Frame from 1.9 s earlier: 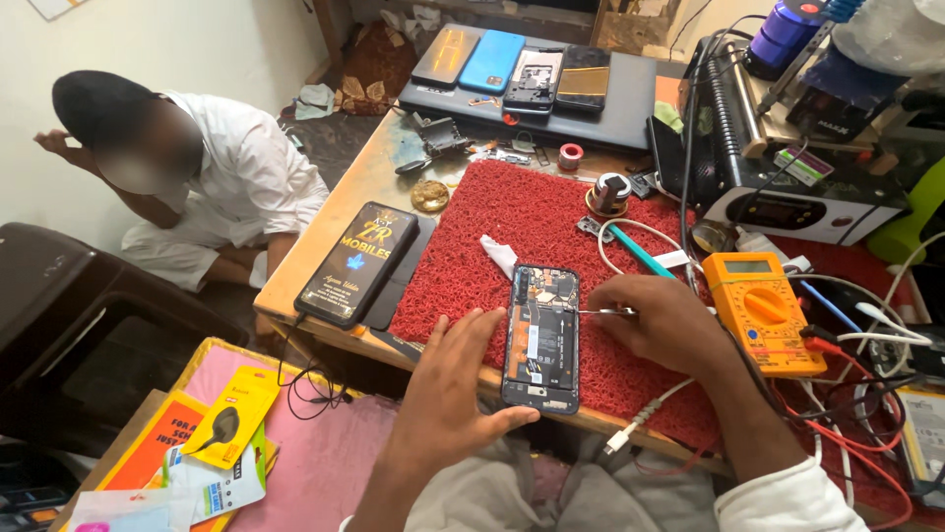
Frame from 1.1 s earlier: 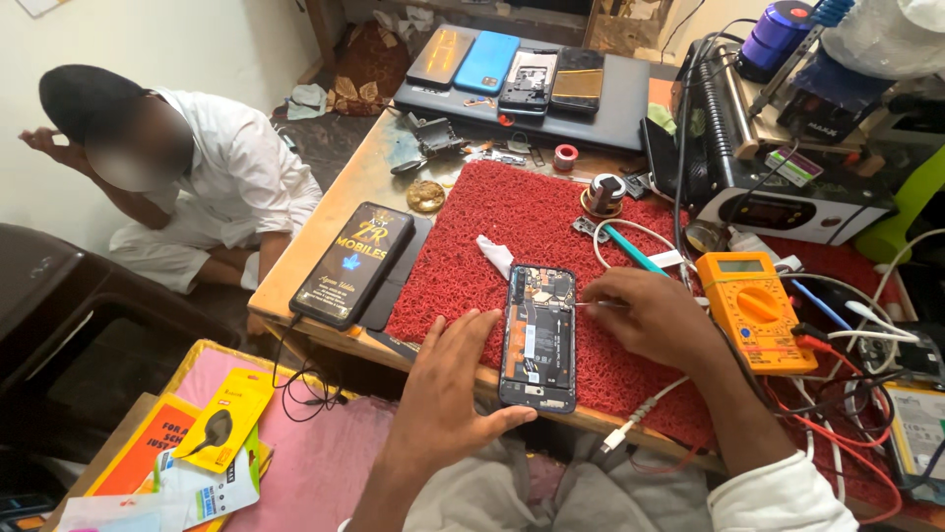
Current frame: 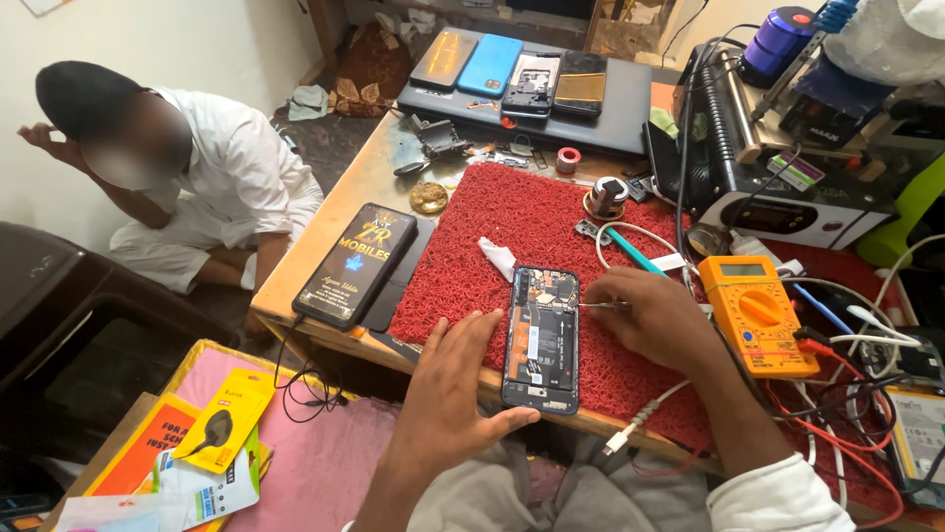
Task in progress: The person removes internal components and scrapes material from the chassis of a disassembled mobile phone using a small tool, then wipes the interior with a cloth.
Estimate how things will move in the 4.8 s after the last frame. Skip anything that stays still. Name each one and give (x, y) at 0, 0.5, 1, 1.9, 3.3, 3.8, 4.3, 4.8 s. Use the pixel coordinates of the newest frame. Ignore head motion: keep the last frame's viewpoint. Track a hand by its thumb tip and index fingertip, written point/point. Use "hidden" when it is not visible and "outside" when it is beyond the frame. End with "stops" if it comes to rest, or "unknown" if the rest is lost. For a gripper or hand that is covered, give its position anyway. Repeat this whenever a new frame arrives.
metal tweezers: (605, 304) (606, 302) (606, 296) (602, 315) (577, 335) (579, 333) (604, 345) (609, 315)
small white cloth: (498, 257) (498, 257) (498, 257) (505, 255) (555, 304) (552, 300) (443, 232) (498, 262)
left hand: (539, 419)/(492, 310) (539, 420)/(492, 311) (538, 419)/(491, 310) (503, 252)/(493, 246) (547, 315)/(552, 302) (544, 308)/(550, 304) (436, 240)/(442, 241) (483, 258)/(485, 238)
right hand: (593, 314)/(592, 302) (592, 311)/(592, 301) (596, 304)/(594, 291) (587, 323)/(583, 309) (572, 346)/(569, 339) (574, 345)/(576, 334) (609, 368)/(608, 366) (607, 329)/(615, 329)

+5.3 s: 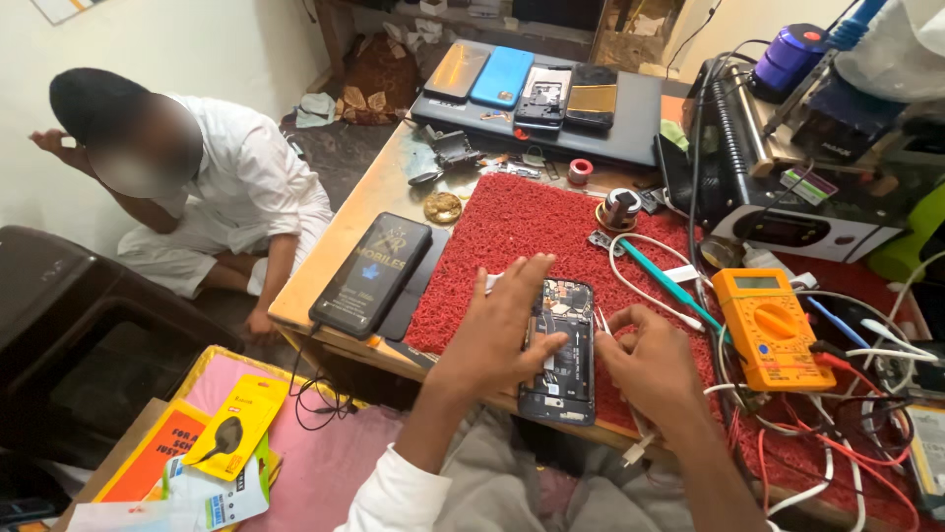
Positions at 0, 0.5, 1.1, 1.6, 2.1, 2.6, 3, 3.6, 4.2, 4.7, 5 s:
metal tweezers: (604, 327) (595, 330) (590, 334) (589, 332) (586, 328) (584, 322) (585, 320) (586, 314) (591, 310) (596, 306) (596, 303)
left hand: (562, 339)/(544, 257) (568, 355)/(539, 272) (572, 365)/(526, 278) stops
right hand: (600, 339)/(612, 332) (594, 345)/(607, 336) (590, 349)/(604, 339) (589, 346)/(601, 340) (585, 338)/(594, 340) (579, 332)/(591, 335) (580, 329)/(595, 334) (581, 326)/(589, 333) (603, 318)/(605, 311) (602, 313)/(602, 303) (606, 314)/(605, 298)

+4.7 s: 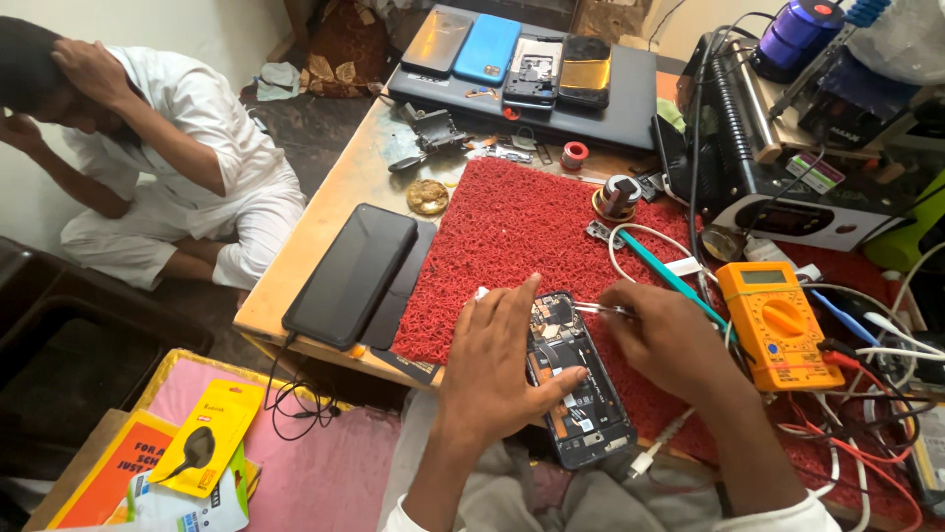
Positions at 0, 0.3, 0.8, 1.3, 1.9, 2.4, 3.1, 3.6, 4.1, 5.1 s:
metal tweezers: (601, 309) (601, 305) (592, 313) (592, 313) (594, 315) (600, 315) (578, 340) (582, 351) (601, 374) (660, 413)
small white cloth: (481, 293) (481, 293) (481, 293) (481, 293) (481, 293) (481, 293) (501, 310) (559, 346) (581, 361) (507, 278)
left hand: (581, 380)/(528, 275) (581, 378)/(528, 276) (580, 378)/(528, 275) (580, 377)/(527, 274) (579, 376)/(527, 275) (580, 379)/(528, 277) (505, 319)/(502, 284) (528, 347)/(522, 302) (574, 381)/(545, 310) (523, 293)/(529, 245)
right hand: (608, 317)/(607, 305) (612, 318)/(609, 300) (606, 325)/(602, 312) (608, 326)/(604, 313) (612, 322)/(597, 306) (611, 327)/(607, 312) (576, 353)/(571, 334) (582, 370)/(579, 348) (600, 393)/(597, 373) (643, 427)/(652, 411)

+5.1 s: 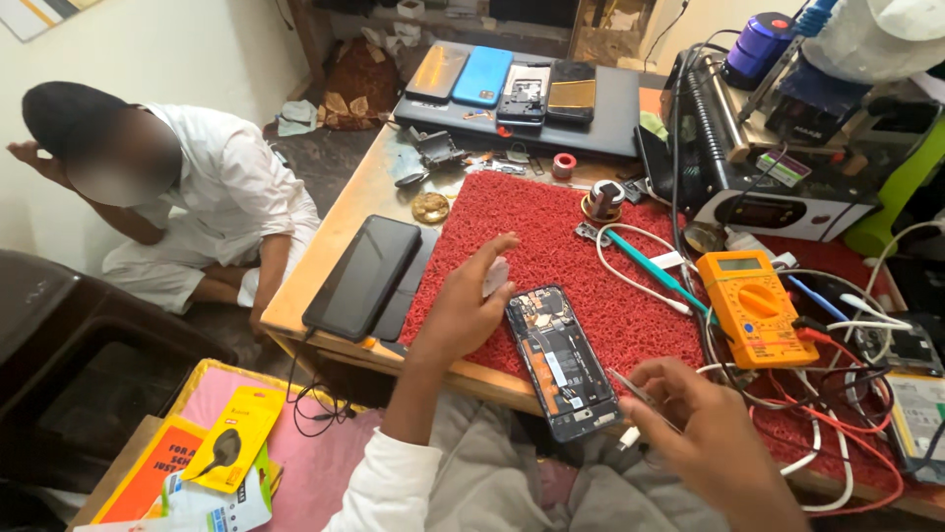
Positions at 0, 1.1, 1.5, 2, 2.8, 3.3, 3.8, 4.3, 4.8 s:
opened phone chassis: (561, 362) (575, 328) stops
metal tweezers: (638, 392) (643, 390) (636, 392) (628, 387) (623, 385) stops
small white cloth: (496, 275) (473, 260) stops
left hand: (510, 287)/(513, 243) (530, 349)/(521, 248) stops
right hand: (621, 404)/(632, 391) (644, 406)/(639, 381) (633, 401)/(638, 388) (627, 392)/(630, 378) (623, 394)/(629, 380) (625, 390)/(627, 377) stops

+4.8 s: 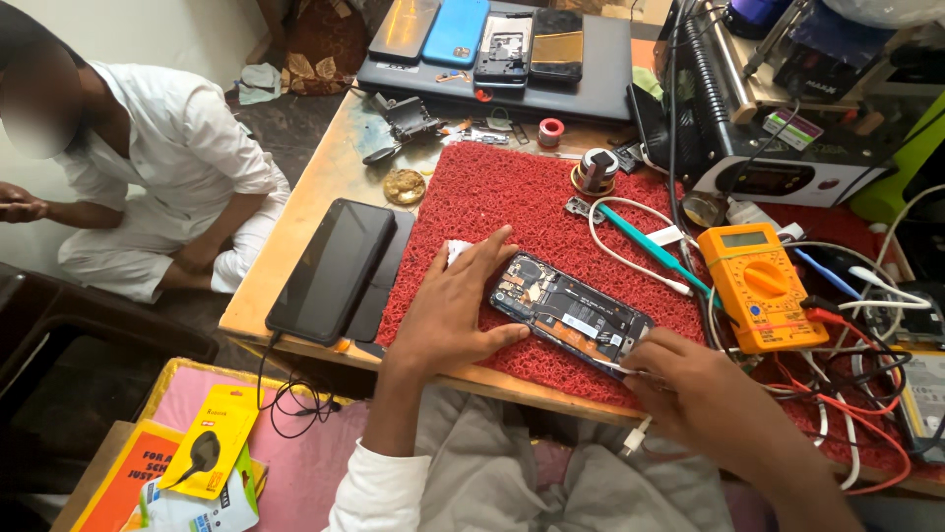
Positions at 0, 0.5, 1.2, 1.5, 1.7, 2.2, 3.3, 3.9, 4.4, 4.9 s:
opened phone chassis: (571, 315) (571, 317) (573, 322) (572, 323) (577, 328) (566, 327) stops
metal tweezers: (623, 371) (616, 368) (610, 377) (608, 381) (635, 392) (644, 396) (647, 389) (644, 388) (640, 384) (638, 382)
left hand: (525, 335)/(502, 225) (527, 337)/(502, 225) (526, 336)/(505, 227) (530, 351)/(512, 226) (533, 351)/(538, 219) (536, 367)/(524, 231) (548, 382)/(498, 259) stops
right hand: (631, 387)/(627, 365) (639, 392)/(623, 363) (627, 392)/(620, 377) (630, 395)/(615, 373) (618, 410)/(628, 383) (626, 402)/(636, 382) (643, 391)/(644, 380) (635, 391)/(648, 378) (637, 396)/(647, 380) (634, 391)/(640, 377)

